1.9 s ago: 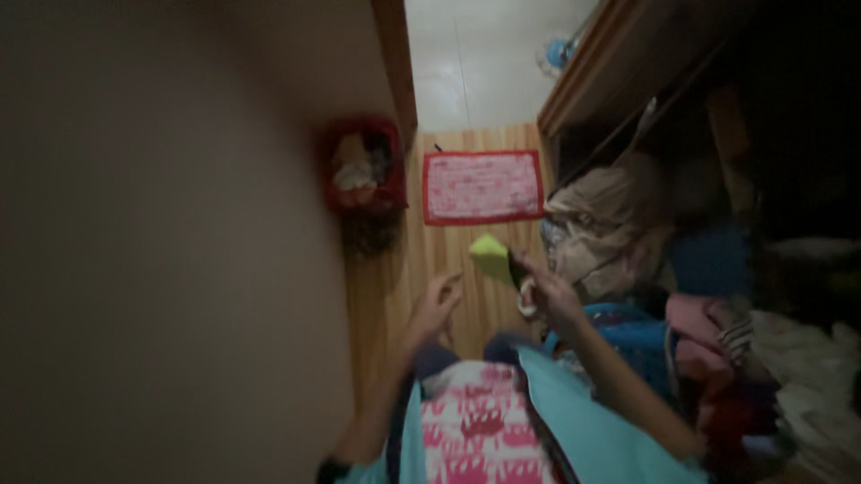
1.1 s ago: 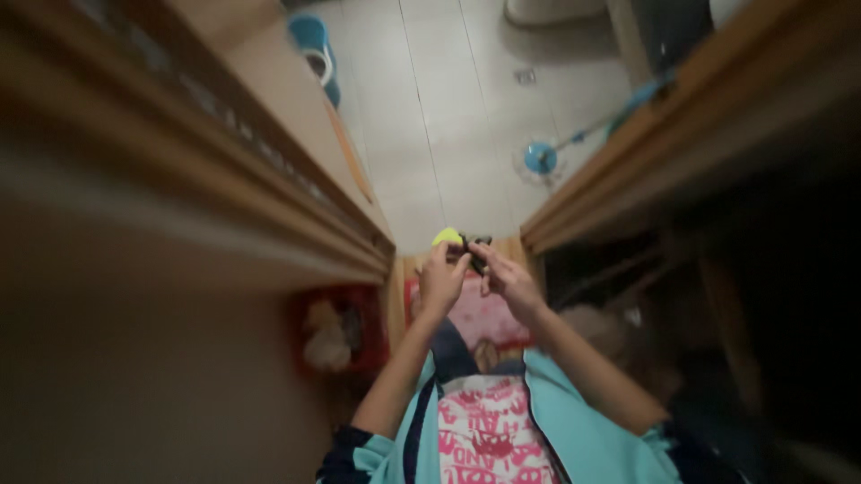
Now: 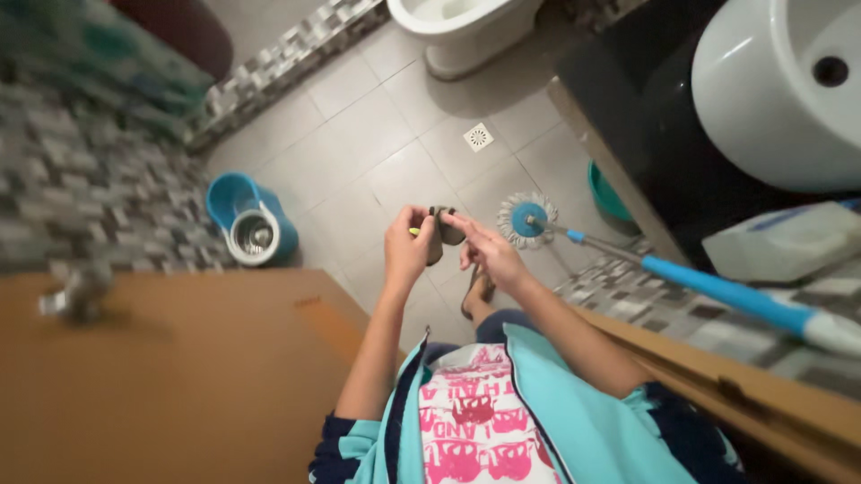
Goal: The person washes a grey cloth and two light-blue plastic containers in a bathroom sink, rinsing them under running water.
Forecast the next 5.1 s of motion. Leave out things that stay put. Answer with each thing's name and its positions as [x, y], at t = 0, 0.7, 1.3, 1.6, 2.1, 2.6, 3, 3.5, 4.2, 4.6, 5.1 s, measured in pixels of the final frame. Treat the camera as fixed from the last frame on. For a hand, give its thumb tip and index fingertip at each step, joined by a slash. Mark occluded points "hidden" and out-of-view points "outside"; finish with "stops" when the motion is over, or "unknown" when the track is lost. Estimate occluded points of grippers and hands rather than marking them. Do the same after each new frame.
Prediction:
grey and lime-green cloth: [439, 231] [508, 79] outside outside outside [695, 6] [701, 30] outside outside outside outside
left hand: [429, 218]/[426, 218] [511, 55]/[509, 50] outside outside outside outside outside outside outside outside outside
right hand: [469, 226]/[447, 220] [555, 79]/[533, 71] outside outside outside outside outside outside outside outside outside

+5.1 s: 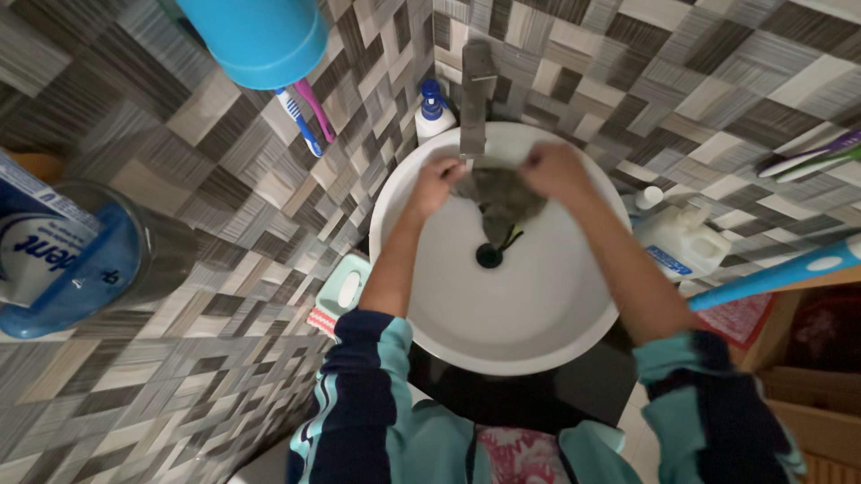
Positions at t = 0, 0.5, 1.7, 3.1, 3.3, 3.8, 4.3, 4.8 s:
grey and lime-green cloth: [502, 198] [494, 204] [493, 202] [519, 158] [519, 168] [494, 209] [512, 164] [487, 205]
left hand: [462, 170]/[462, 167] [465, 165]/[466, 161] [474, 163]/[477, 158] [483, 181]/[482, 177] [471, 179]/[465, 174] [474, 164]/[465, 148] [474, 188]/[472, 185] [473, 164]/[471, 158]
right hand: [520, 170]/[528, 165] [478, 161]/[478, 146] [486, 151]/[488, 149] [538, 98]/[545, 99] [546, 116]/[558, 112] [477, 172]/[480, 166] [543, 112]/[548, 108] [473, 176]/[485, 170]

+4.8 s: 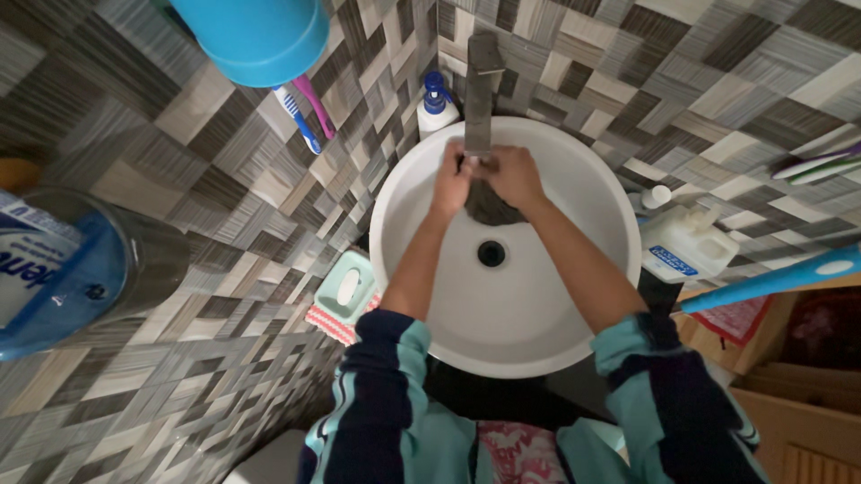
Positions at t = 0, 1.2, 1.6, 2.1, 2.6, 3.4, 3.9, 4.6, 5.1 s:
grey and lime-green cloth: [488, 200] [491, 206] [515, 171] [496, 202] [508, 165] [485, 194] [514, 180] [508, 190] [498, 199]
left hand: [474, 158]/[472, 151] [472, 158]/[473, 153] [488, 171]/[483, 174] [473, 165]/[474, 156] [485, 171]/[489, 175] [476, 159]/[477, 154] [460, 180]/[461, 171] [435, 161]/[444, 156] [446, 197]/[447, 196]
right hand: [474, 170]/[487, 164] [477, 167]/[483, 161] [528, 115]/[541, 118] [485, 195]/[495, 168] [528, 103]/[541, 108] [487, 154]/[489, 151] [543, 140]/[549, 134] [442, 185]/[442, 183] [449, 139]/[457, 161]

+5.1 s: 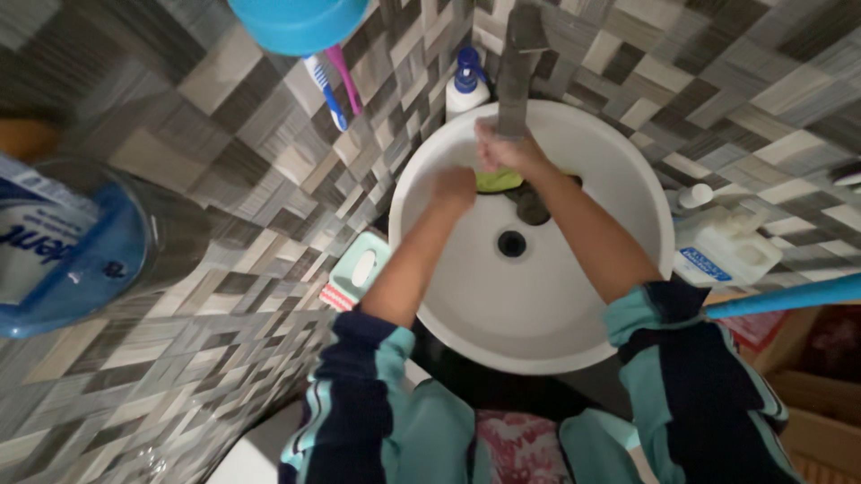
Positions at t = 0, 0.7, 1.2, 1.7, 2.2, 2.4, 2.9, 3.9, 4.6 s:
grey and lime-green cloth: [518, 190] [541, 183] [531, 185] [539, 181] [545, 183] [541, 183] [535, 188] [526, 173] [518, 201]
left hand: [465, 184]/[465, 183] [461, 164]/[458, 162] [459, 161]/[458, 161] [466, 162]/[458, 160] [462, 168]/[459, 164] [469, 167]/[460, 164] [466, 175]/[462, 169] [516, 149]/[517, 156] [501, 147]/[499, 122]
right hand: [474, 123]/[480, 147] [474, 170]/[472, 167] [453, 208]/[447, 209] [451, 192]/[452, 194] [457, 176]/[453, 180] [461, 191]/[461, 191] [491, 156]/[499, 159] [545, 101]/[545, 106] [501, 169]/[514, 151]

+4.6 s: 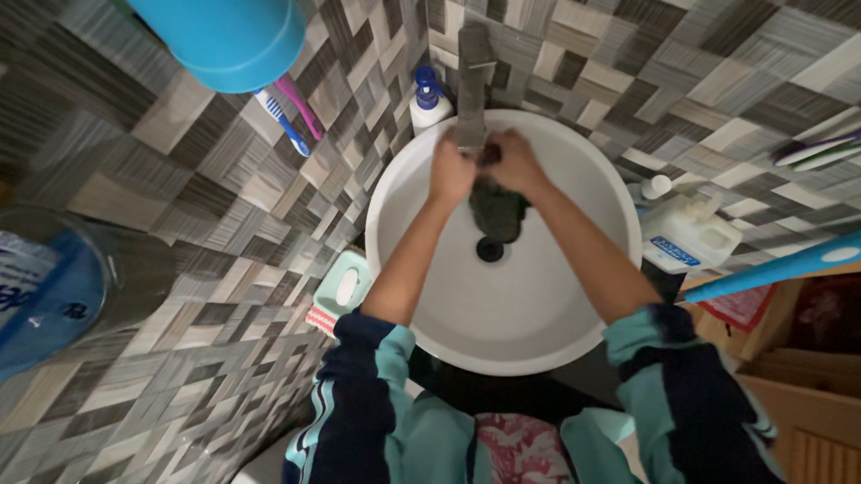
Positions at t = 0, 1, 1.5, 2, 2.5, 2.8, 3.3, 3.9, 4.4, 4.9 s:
grey and lime-green cloth: [495, 202] [486, 174] [478, 185] [483, 193] [484, 199] [479, 211] [476, 201] [510, 146] [496, 196] [521, 139]
left hand: [472, 151]/[467, 128] [453, 180]/[480, 142] [467, 180]/[468, 177] [461, 170]/[464, 162] [466, 168]/[461, 152] [472, 199]/[459, 188] [455, 164]/[450, 156] [463, 160]/[467, 161] [463, 155]/[468, 145] [478, 167]/[479, 175]
right hand: [475, 173]/[486, 154] [480, 191]/[477, 187] [483, 193]/[488, 185] [473, 164]/[476, 144] [468, 152]/[472, 146] [494, 187]/[487, 180] [468, 169]/[469, 162] [528, 71]/[530, 69] [471, 168]/[480, 153] [545, 56]/[551, 59]

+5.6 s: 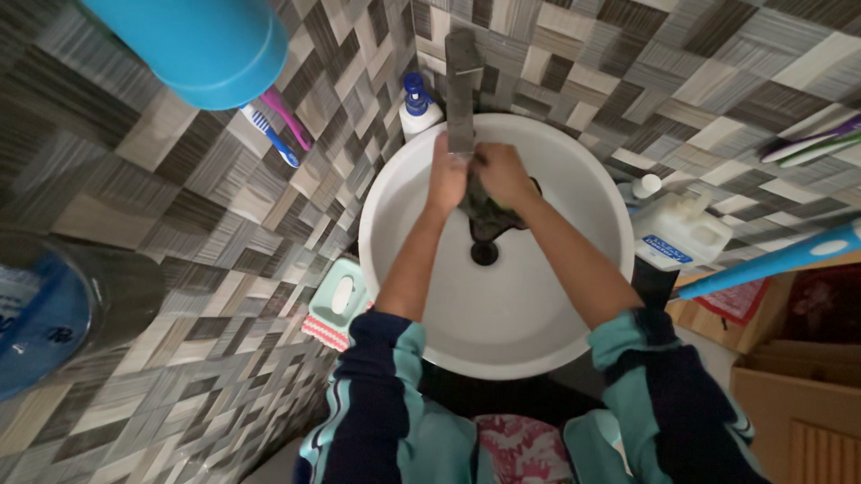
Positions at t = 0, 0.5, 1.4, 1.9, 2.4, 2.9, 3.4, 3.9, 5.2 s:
grey and lime-green cloth: [490, 206] [513, 149] [503, 165] [486, 197] [495, 178] [486, 199] [500, 163] [483, 179] [489, 189]
left hand: [460, 148]/[450, 132] [455, 167]/[458, 159] [474, 173]/[469, 170] [460, 174]/[454, 167] [474, 163]/[473, 171] [476, 161]/[475, 155] [500, 199]/[480, 159] [472, 170]/[462, 150] [450, 178]/[444, 159]
right hand: [470, 162]/[473, 153] [548, 85]/[552, 91] [525, 97]/[535, 91] [512, 190]/[520, 178] [491, 129]/[493, 121] [473, 199]/[477, 167] [497, 150]/[506, 133] [465, 198]/[477, 156] [449, 171]/[455, 175]

